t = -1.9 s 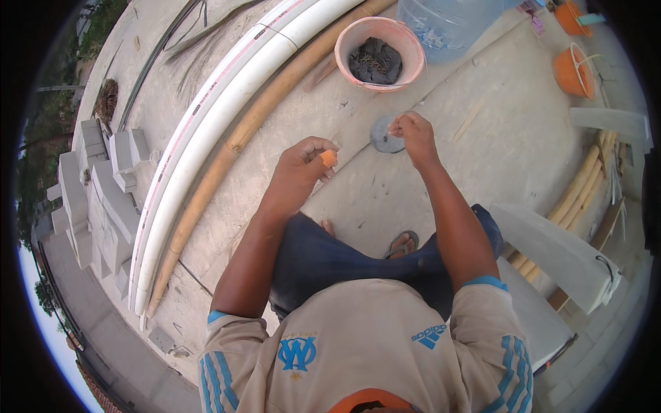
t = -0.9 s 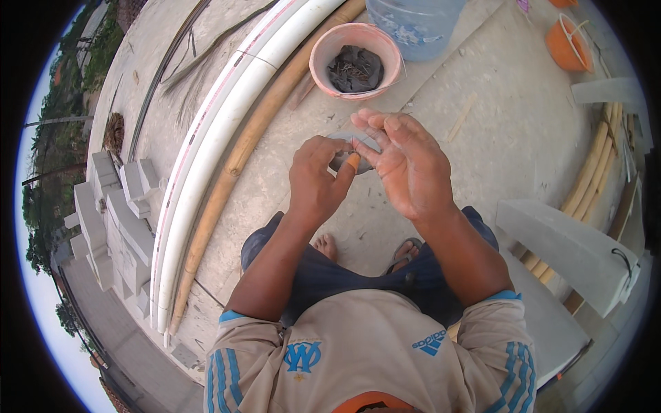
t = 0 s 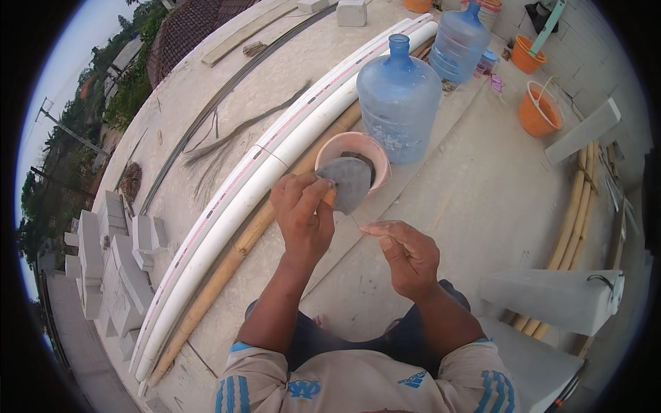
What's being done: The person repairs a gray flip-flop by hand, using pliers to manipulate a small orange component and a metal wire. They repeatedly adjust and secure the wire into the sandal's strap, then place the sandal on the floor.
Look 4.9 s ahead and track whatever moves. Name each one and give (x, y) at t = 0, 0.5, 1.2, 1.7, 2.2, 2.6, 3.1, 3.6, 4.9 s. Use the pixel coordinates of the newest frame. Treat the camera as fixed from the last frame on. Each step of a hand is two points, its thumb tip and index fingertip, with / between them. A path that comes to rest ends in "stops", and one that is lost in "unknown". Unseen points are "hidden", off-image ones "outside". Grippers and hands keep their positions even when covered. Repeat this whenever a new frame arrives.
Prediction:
gray flip-flop: (348, 182) (387, 242) (406, 258) (407, 290) (379, 270) (333, 233) (338, 241) (340, 243) (344, 253)
thin metal wire: (354, 218) (403, 211) (423, 230) (435, 254) (408, 271) (352, 238) (340, 248) (348, 249) (350, 257)
left hand: (320, 197)/(327, 185) (358, 211)/(367, 204) (395, 219)/(404, 215) (401, 259)/(407, 254) (363, 252)/(367, 252) (328, 233)/(337, 222) (318, 244)/(327, 232) (329, 247)/(336, 234) (340, 260)/(341, 248)
right hand: (383, 240)/(370, 229) (468, 209)/(450, 200) (482, 224)/(456, 218) (490, 215)/(479, 212) (457, 230)/(442, 232) (361, 241)/(362, 240) (347, 252)/(348, 250) (351, 250)/(353, 245) (352, 256)/(356, 255)

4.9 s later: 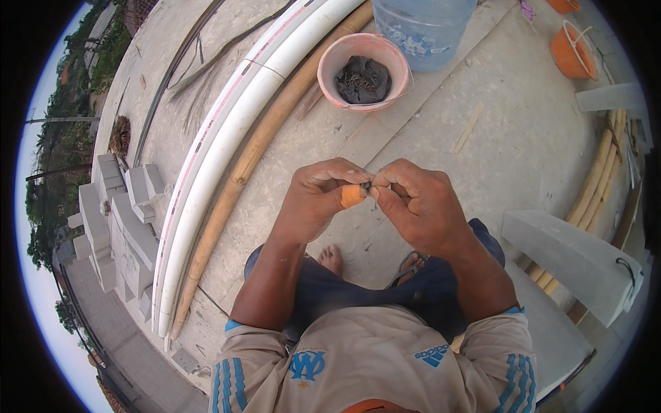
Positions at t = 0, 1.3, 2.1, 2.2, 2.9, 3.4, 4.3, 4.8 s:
gray flip-flop: (367, 187) (365, 175) (367, 175) (367, 175) (385, 178) (354, 146) (367, 151) (361, 157)
thin metal wire: (375, 194) (364, 194) (373, 169) (374, 165) (383, 167) (366, 158) (372, 151) (363, 161)
left hand: (361, 197)/(362, 181) (355, 196)/(357, 180) (368, 173)/(366, 158) (368, 172)/(366, 158) (374, 164)/(373, 156) (345, 147)/(349, 139) (361, 151)/(364, 146) (358, 158)/(356, 159)
right hand: (379, 193)/(385, 191) (375, 192)/(374, 188) (382, 169)/(379, 161) (382, 167)/(379, 160) (388, 154)/(389, 137) (377, 163)/(375, 162) (376, 153)/(374, 152) (366, 166)/(366, 155)

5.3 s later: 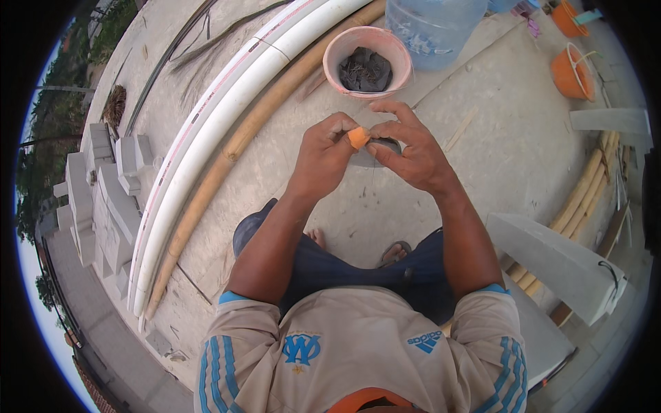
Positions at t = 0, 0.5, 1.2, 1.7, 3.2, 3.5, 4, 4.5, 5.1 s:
gray flip-flop: (370, 154) (363, 146) (364, 130) (341, 170) (359, 154) (367, 131) (366, 142) (353, 162) (357, 137)
thin metal wire: (372, 165) (369, 166) (346, 131) (353, 155) (373, 134) (370, 143) (372, 158) (368, 154) (364, 173)
left hand: (363, 133)/(361, 139) (348, 126)/(350, 133) (328, 111)/(330, 117) (337, 120)/(335, 106) (356, 144)/(362, 125) (363, 157)/(359, 135) (356, 161)/(356, 144) (346, 164)/(345, 147) (359, 160)/(363, 120)
right hand: (372, 152)/(371, 140) (374, 160)/(367, 151) (356, 146)/(357, 134) (360, 149)/(351, 139) (386, 131)/(379, 139) (381, 140)/(377, 149) (384, 158)/(384, 156) (387, 156)/(384, 163) (367, 142)/(368, 139)

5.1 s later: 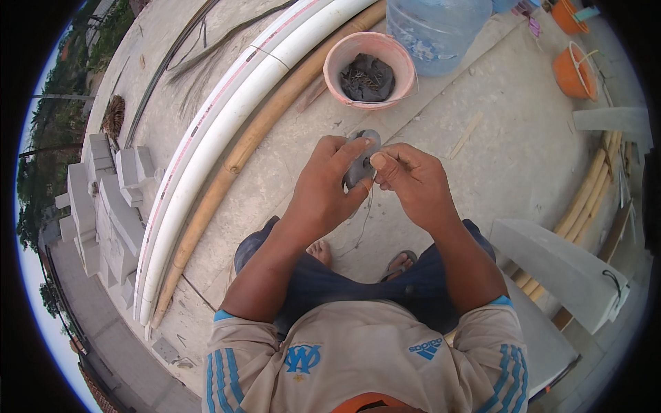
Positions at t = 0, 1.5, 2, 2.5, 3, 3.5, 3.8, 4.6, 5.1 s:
gray flip-flop: (362, 160) (355, 151) (367, 160) (359, 184) (362, 194) (369, 215) (363, 191) (364, 207) (369, 215)
thin metal wire: (370, 198) (364, 182) (367, 199) (391, 207) (376, 182) (372, 172) (375, 154) (376, 159) (353, 143)
left hand: (364, 183)/(367, 142) (355, 182)/(355, 169) (354, 191)/(361, 178) (344, 189)/(350, 173) (341, 180)/(343, 166) (353, 179)/(358, 171) (340, 166)/(345, 152) (352, 172)/(351, 166) (346, 149)/(346, 153)
right hand: (372, 167)/(373, 161) (368, 185)/(369, 167) (375, 195)/(372, 181) (382, 186)/(380, 170) (383, 186)/(383, 174) (378, 184)/(378, 171) (384, 177)/(382, 150) (382, 165)/(380, 165) (378, 155)/(368, 138)

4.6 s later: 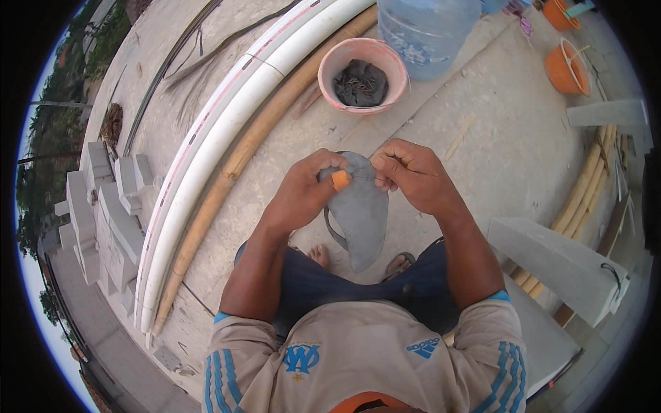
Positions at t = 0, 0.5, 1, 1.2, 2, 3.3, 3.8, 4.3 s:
gray flip-flop: (359, 210) (365, 217) (369, 210) (347, 173) (372, 221) (361, 171) (381, 205) (367, 143)
thin metal wire: (370, 162) (347, 148) (356, 155) (385, 200) (358, 150) (384, 133) (371, 146) (369, 165)
left hand: (347, 176)/(346, 170) (341, 154)/(341, 158) (341, 156)/(342, 158) (337, 161)/(335, 151) (345, 149)/(351, 148) (342, 149)/(348, 137) (354, 147)/(360, 145) (346, 159)/(358, 146)
right hand: (375, 168)/(374, 168) (371, 159)/(361, 143) (354, 159)/(363, 159) (353, 164)/(360, 171) (354, 156)/(358, 152) (371, 146)/(371, 145) (375, 155)/(375, 146) (375, 158)/(376, 167)

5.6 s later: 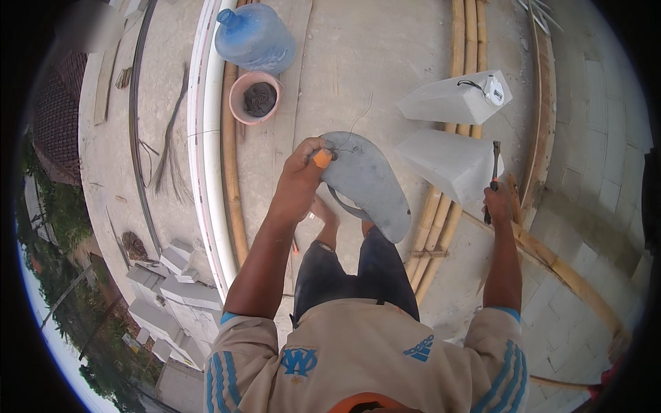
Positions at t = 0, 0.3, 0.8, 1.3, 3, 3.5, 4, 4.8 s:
gray flip-flop: (367, 184) (350, 208) (311, 342) (257, 377) (184, 361) (162, 329) (191, 321) (193, 307)
thin metal wire: (358, 119) (363, 142) (231, 234) (135, 321) hidden hidden hidden hidden
pliers with black and orange handles: (494, 178) (428, 191) (289, 309) (200, 396) (182, 360) (173, 276) (214, 377) (222, 351)
left hand: (328, 152)/(332, 146) (319, 185)/(319, 176) (219, 298)/(230, 270) (176, 347)/(177, 323) (160, 353)/(151, 334) (131, 318)/(125, 303) (153, 309)/(151, 295) (152, 302)/(157, 282)
right hand: (483, 188)/(485, 186) (449, 214)/(439, 183) (424, 247)/(335, 249) (273, 378)/(251, 403) (236, 344)/(228, 360) (226, 269)/(248, 239) (275, 381)/(308, 361) (273, 356)/(310, 329)

